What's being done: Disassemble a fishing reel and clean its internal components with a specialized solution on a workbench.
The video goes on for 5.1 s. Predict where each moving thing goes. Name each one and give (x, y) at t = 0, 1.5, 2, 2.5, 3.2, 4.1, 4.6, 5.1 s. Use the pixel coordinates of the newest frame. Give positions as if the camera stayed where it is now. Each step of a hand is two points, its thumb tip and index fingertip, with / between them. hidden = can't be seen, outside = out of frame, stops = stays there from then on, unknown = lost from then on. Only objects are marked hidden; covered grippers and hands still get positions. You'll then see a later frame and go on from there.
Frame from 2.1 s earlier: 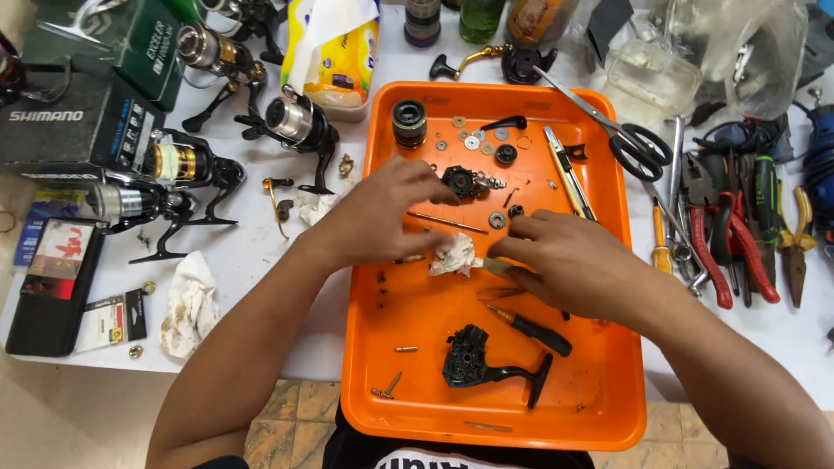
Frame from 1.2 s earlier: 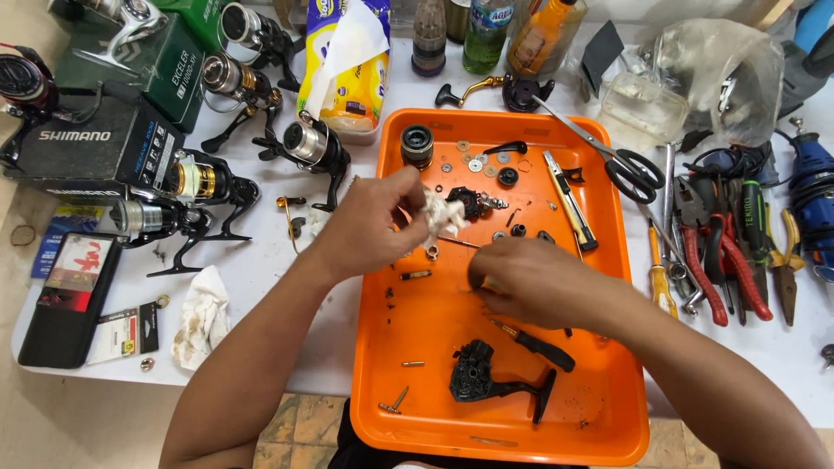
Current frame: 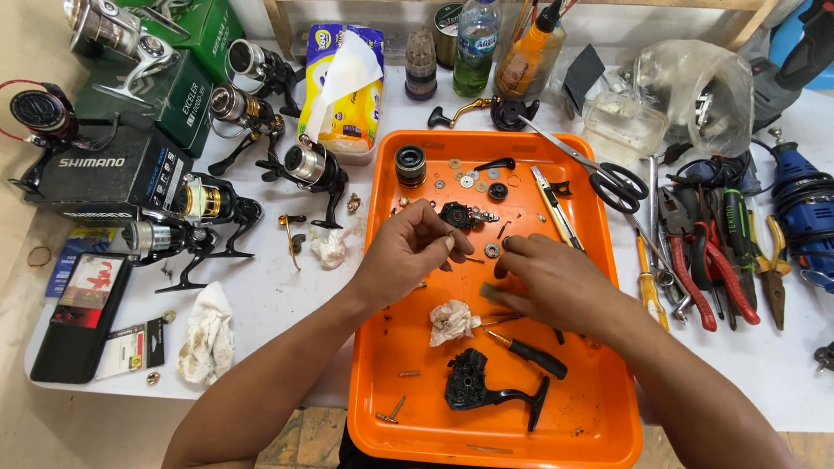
small bent metal pin: (473, 259) (485, 264) (487, 261) (484, 271) stops
small olive sandpaper piece: (493, 293) (495, 262) (500, 257) (493, 267) stops
left hand: (452, 241)/(448, 240) (487, 276)/(489, 266) (480, 268)/(482, 256) (485, 278)/(492, 267) (485, 276)/(490, 264) (481, 276)/(490, 267) (483, 271)/(490, 260) (486, 276)/(492, 267)
right hand: (500, 300)/(505, 278) (497, 259)/(493, 267) (503, 256)/(494, 260) (495, 267)/(492, 260) (497, 265)/(492, 258) (506, 264)/(492, 264) (502, 261)/(501, 249) (495, 264)/(493, 270)

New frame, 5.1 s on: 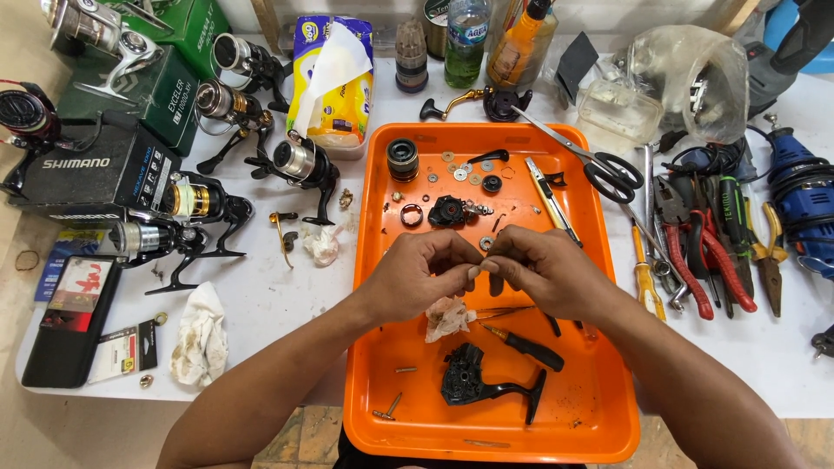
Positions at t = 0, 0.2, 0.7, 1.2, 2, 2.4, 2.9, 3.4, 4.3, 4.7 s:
small olive sandpaper piece: (486, 263) (485, 262) (504, 240) (503, 247) (489, 253) (493, 258) (487, 267) (490, 265) (513, 260) (513, 256)
left hand: (476, 271)/(482, 262) (472, 270)/(481, 261) (462, 255)/(467, 245) (471, 265)/(475, 254) (476, 270)/(484, 262) (470, 254)/(482, 253) (475, 270)/(489, 272) (475, 270)/(487, 270) (477, 274)/(491, 273) (478, 277)/(487, 279)
right hand: (484, 259)/(483, 265) (488, 261)/(485, 269) (515, 236)/(490, 240) (515, 247)/(495, 235) (490, 246)/(486, 244) (497, 263)/(491, 249) (493, 258)/(488, 253) (501, 261)/(501, 255) (491, 273)/(492, 263) (491, 271)/(490, 259)

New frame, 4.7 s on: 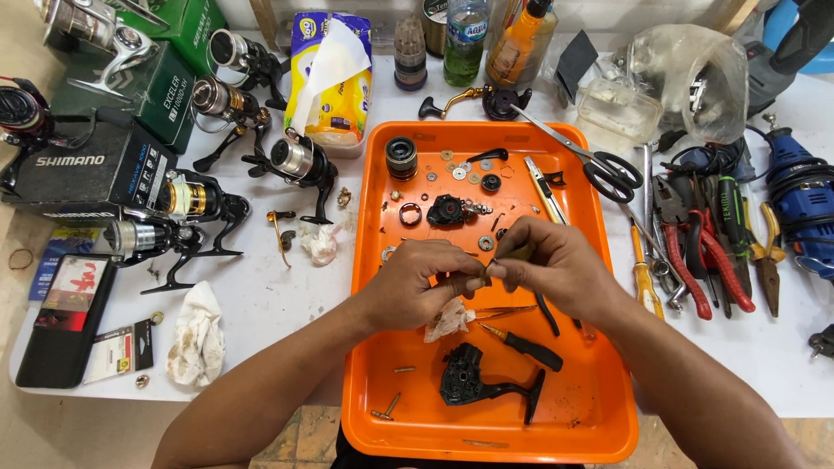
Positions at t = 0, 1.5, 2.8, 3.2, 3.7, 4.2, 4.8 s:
small olive sandpaper piece: (513, 255) (496, 250) (490, 249) (509, 226) (491, 260) (480, 276) (483, 261)
left hand: (479, 276)/(487, 278) (465, 258)/(478, 270) (472, 264)/(473, 282) (465, 258)/(467, 278) (474, 273)/(483, 289) (478, 284)/(488, 301) (473, 272)/(478, 290)
right hand: (491, 270)/(491, 258) (489, 256)/(484, 254) (488, 253)/(488, 259) (523, 233)/(512, 238) (494, 268)/(491, 256) (487, 281)/(466, 276) (487, 261)/(476, 249)

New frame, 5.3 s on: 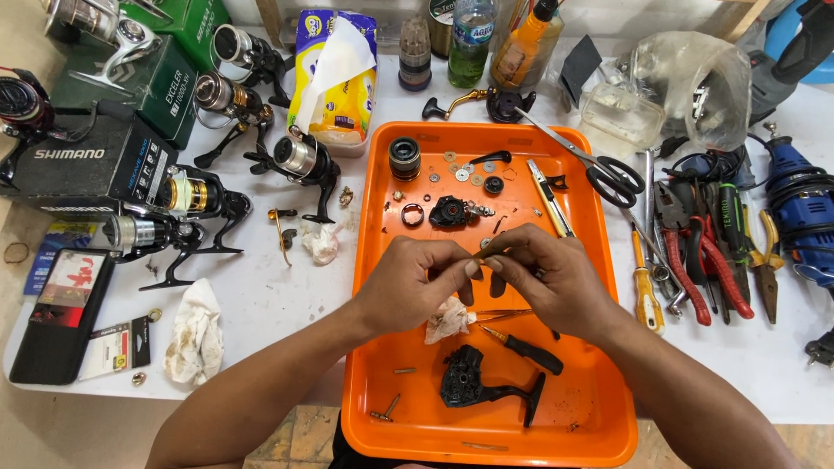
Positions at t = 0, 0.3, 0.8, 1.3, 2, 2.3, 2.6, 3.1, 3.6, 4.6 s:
small olive sandpaper piece: (489, 255) (492, 254) (489, 249) (491, 258) (510, 247) (493, 286) (488, 291) (490, 249) stops
left hand: (475, 266)/(481, 285) (477, 265)/(481, 285) (483, 270)/(482, 287) (479, 268)/(484, 286) (467, 258)/(476, 274) (487, 283)/(493, 300) (483, 286)/(484, 307) (468, 260)/(465, 275) (475, 279)/(469, 291) (468, 271)/(468, 270)
right hand: (490, 255)/(481, 246) (493, 255)/(481, 246) (494, 255)/(482, 245) (495, 264)/(479, 252) (518, 251)/(509, 242) (496, 289)/(495, 283) (495, 291)/(490, 284) (496, 260)/(499, 268) (490, 260)/(508, 273) (498, 250)/(492, 254)

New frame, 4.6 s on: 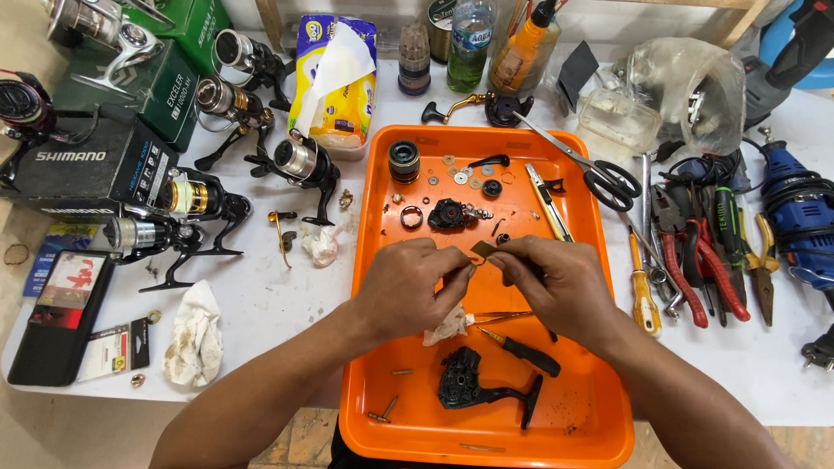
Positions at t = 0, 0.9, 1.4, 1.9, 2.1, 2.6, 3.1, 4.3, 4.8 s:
left hand: (467, 272)/(466, 272) (475, 279)/(473, 284) (470, 269)/(467, 274) (468, 263)/(470, 272) (474, 271)/(475, 290) (479, 274)/(476, 296) (473, 279)/(477, 282) (468, 264)/(472, 258) (467, 264)/(473, 274)
right hand: (496, 252)/(490, 256) (489, 265)/(489, 261) (490, 266)/(488, 260) (492, 261)/(489, 254) (492, 265)/(491, 258) (489, 265)/(489, 256) (494, 258)/(491, 253) (498, 245)/(494, 239) (509, 237)/(502, 238)

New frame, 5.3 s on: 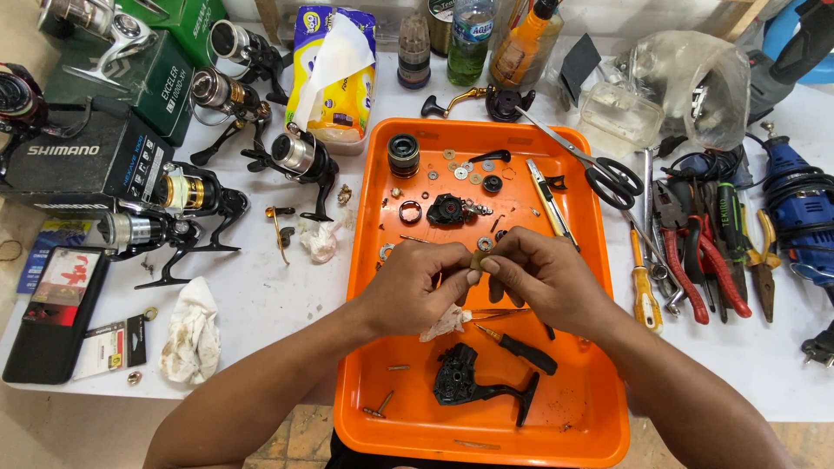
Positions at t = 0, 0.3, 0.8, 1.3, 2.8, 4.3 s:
small olive sandpaper piece: (481, 261) (478, 272) (487, 273) (484, 266) (485, 294) (512, 234)
left hand: (472, 267)/(474, 283) (476, 276)/(474, 292) (474, 271)/(480, 284) (473, 262)/(476, 276) (485, 277)/(483, 303) (468, 266)/(481, 277)
right hand: (488, 262)/(485, 268) (485, 274)/(488, 285) (496, 265)/(486, 272) (487, 267)/(490, 277) (489, 293)/(493, 303) (526, 232)/(506, 238)

